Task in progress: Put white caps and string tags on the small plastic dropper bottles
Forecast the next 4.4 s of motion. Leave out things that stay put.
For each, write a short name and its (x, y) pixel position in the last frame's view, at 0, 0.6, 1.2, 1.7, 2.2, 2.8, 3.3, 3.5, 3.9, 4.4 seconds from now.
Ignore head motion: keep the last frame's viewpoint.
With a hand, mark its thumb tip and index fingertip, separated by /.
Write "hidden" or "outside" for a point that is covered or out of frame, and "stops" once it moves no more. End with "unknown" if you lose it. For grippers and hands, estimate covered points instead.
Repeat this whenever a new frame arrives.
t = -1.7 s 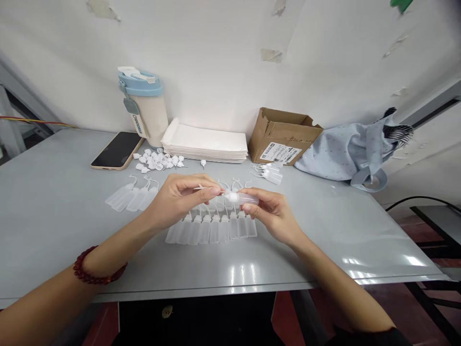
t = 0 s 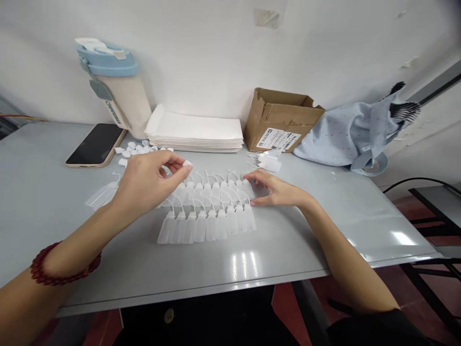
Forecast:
translucent dropper bottle: (249, 190) (269, 166) (252, 184) (238, 205) (241, 213) (238, 208) (236, 203) (236, 202) (239, 207) (235, 204)
small white cap: (187, 164) (194, 172) (216, 194) (229, 204) (231, 209) (229, 211) (223, 200) (223, 200) (228, 206) (221, 201)
left hand: (189, 167)/(185, 171) (198, 176)/(193, 177) (221, 201)/(216, 195) (231, 210)/(230, 204) (227, 210)/(235, 208) (233, 213)/(227, 224) (227, 200)/(220, 211) (228, 201)/(225, 208) (225, 210)/(227, 210) (226, 197)/(219, 215)
right hand: (250, 203)/(242, 182) (270, 178)/(268, 156) (249, 175)/(253, 189) (230, 187)/(235, 200) (231, 187)/(232, 203) (227, 197)/(231, 201) (229, 206)/(226, 201) (230, 202)/(225, 203) (231, 197)/(239, 210) (226, 211)/(226, 203)

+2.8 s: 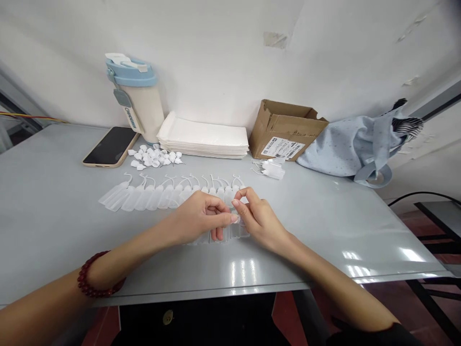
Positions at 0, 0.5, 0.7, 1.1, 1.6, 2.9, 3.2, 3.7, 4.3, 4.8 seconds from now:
translucent dropper bottle: (243, 212) (242, 208) (241, 207) (244, 212) (239, 209) (240, 212) (240, 211) (239, 212) (244, 208) (288, 157)
small white cap: (235, 215) (230, 204) (230, 204) (234, 210) (229, 205) (232, 208) (232, 208) (229, 210) (234, 206) (282, 153)
left hand: (238, 217)/(232, 228) (234, 204)/(226, 215) (234, 205)/(230, 212) (231, 214)/(233, 214) (233, 201)/(225, 219) (232, 212)/(231, 224) (232, 210)/(230, 221) (228, 209)/(227, 221) (230, 209)/(232, 208) (169, 159)/(175, 159)
right hand: (233, 201)/(236, 206) (235, 210)/(232, 205) (236, 206)/(231, 207) (237, 201)/(244, 215) (231, 214)/(232, 207) (233, 213)/(242, 225) (233, 211)/(242, 226) (229, 217)/(240, 224) (241, 196)/(243, 221) (286, 159)/(284, 151)

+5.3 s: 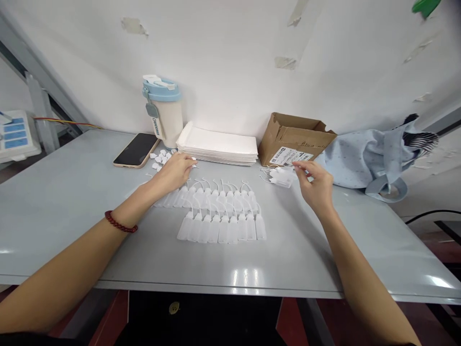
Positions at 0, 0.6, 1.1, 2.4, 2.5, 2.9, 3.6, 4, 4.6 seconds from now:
translucent dropper bottle: (260, 228) (260, 228) (260, 228) (252, 207) (252, 207) (253, 209) stops
left hand: (191, 165)/(198, 166) (195, 172)/(196, 174) (196, 173)/(197, 174) (241, 205)/(244, 198) (242, 205)/(246, 198) (243, 203)/(251, 201) (242, 205)/(246, 206) (245, 205)/(246, 201) (243, 209)/(245, 210)
right hand: (297, 168)/(289, 165) (261, 243)/(260, 214) (258, 245)/(259, 222) (244, 216)/(243, 201) (244, 216)/(242, 202) (244, 213)/(243, 201) (244, 213)/(248, 204) stops

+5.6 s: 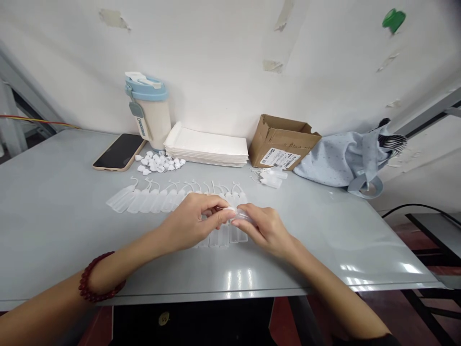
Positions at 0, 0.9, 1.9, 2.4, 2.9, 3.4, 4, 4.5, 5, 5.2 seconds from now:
translucent dropper bottle: (241, 215) (241, 217) (286, 170) (283, 170) hidden hidden hidden hidden hidden hidden
translucent dropper bottle: (242, 235) (242, 235) (242, 235) (242, 235) (242, 235) (242, 235) (240, 230) (239, 220) (241, 212) (239, 214)
small white cap: (232, 211) (232, 212) (279, 164) hidden hidden hidden hidden hidden hidden hidden
small white cap: hidden hidden hidden hidden hidden (183, 166) (187, 169) (225, 205) (229, 206) (230, 208)
left hand: (235, 213)/(233, 222) (232, 212)/(228, 225) (200, 176)/(202, 175) (173, 167)/(174, 165) (180, 167)/(175, 168) (184, 166)/(181, 167) (188, 171)/(185, 173) (224, 210)/(223, 210) (230, 210)/(232, 213) (232, 212)/(232, 216)
right hand: (235, 221)/(237, 222) (233, 222)/(231, 216) (282, 170)/(278, 170) (283, 168)/(279, 163) (263, 185)/(258, 185) (242, 244)/(241, 217) (242, 248)/(240, 217) (247, 239)/(240, 208) (242, 218)/(235, 204) (240, 220)/(234, 206)

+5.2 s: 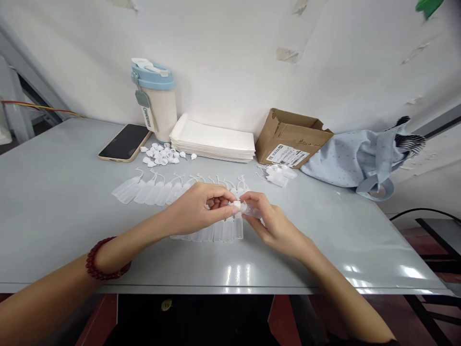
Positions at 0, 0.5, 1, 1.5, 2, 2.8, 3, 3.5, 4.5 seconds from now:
translucent dropper bottle: (251, 210) (248, 212) (251, 213) (250, 214) (249, 220) (248, 209) (248, 209) (246, 205) (288, 164)
small white cap: (237, 204) (238, 208) (240, 207) (240, 208) (240, 216) (238, 206) (237, 204) (235, 200) (281, 158)
left hand: (239, 208)/(239, 212) (236, 211)/(240, 213) (241, 209)/(244, 207) (242, 209)/(243, 208) (242, 220)/(241, 221) (239, 208)/(237, 216) (239, 206)/(236, 212) (236, 200)/(228, 212) (197, 165)/(200, 168)
right hand: (246, 216)/(240, 202) (243, 218)/(240, 203) (243, 218)/(246, 206) (242, 218)/(247, 207) (244, 220)/(247, 212) (249, 200)/(246, 220) (247, 199)/(244, 219) (244, 208)/(237, 211) (285, 165)/(284, 157)

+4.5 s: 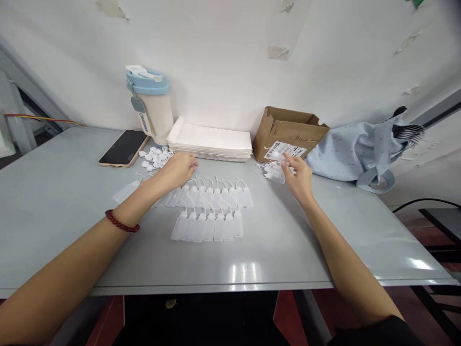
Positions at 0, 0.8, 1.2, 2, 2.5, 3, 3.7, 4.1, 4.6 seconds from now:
translucent dropper bottle: (238, 225) (238, 225) (238, 225) (247, 210) (251, 201) (247, 204) (246, 206) (244, 206) (245, 210)
small white cap: hidden (198, 167) (200, 170) (214, 180) (229, 197) (231, 199) (231, 200) (231, 203) (232, 205)
left hand: (195, 166)/(199, 170) (202, 170)/(199, 166) (205, 173)/(202, 170) (222, 185)/(216, 177) (237, 203)/(232, 199) (240, 203)/(238, 201) (237, 205)/(239, 204) (236, 205)/(238, 208) (237, 208)/(242, 206)
right hand: (283, 162)/(281, 154) (250, 209)/(244, 196) (235, 250)/(237, 212) (243, 227)/(246, 196) (245, 209)/(243, 191) (242, 210)/(239, 196) (240, 210)/(239, 196) (241, 210)/(237, 203) (235, 215)/(237, 208)

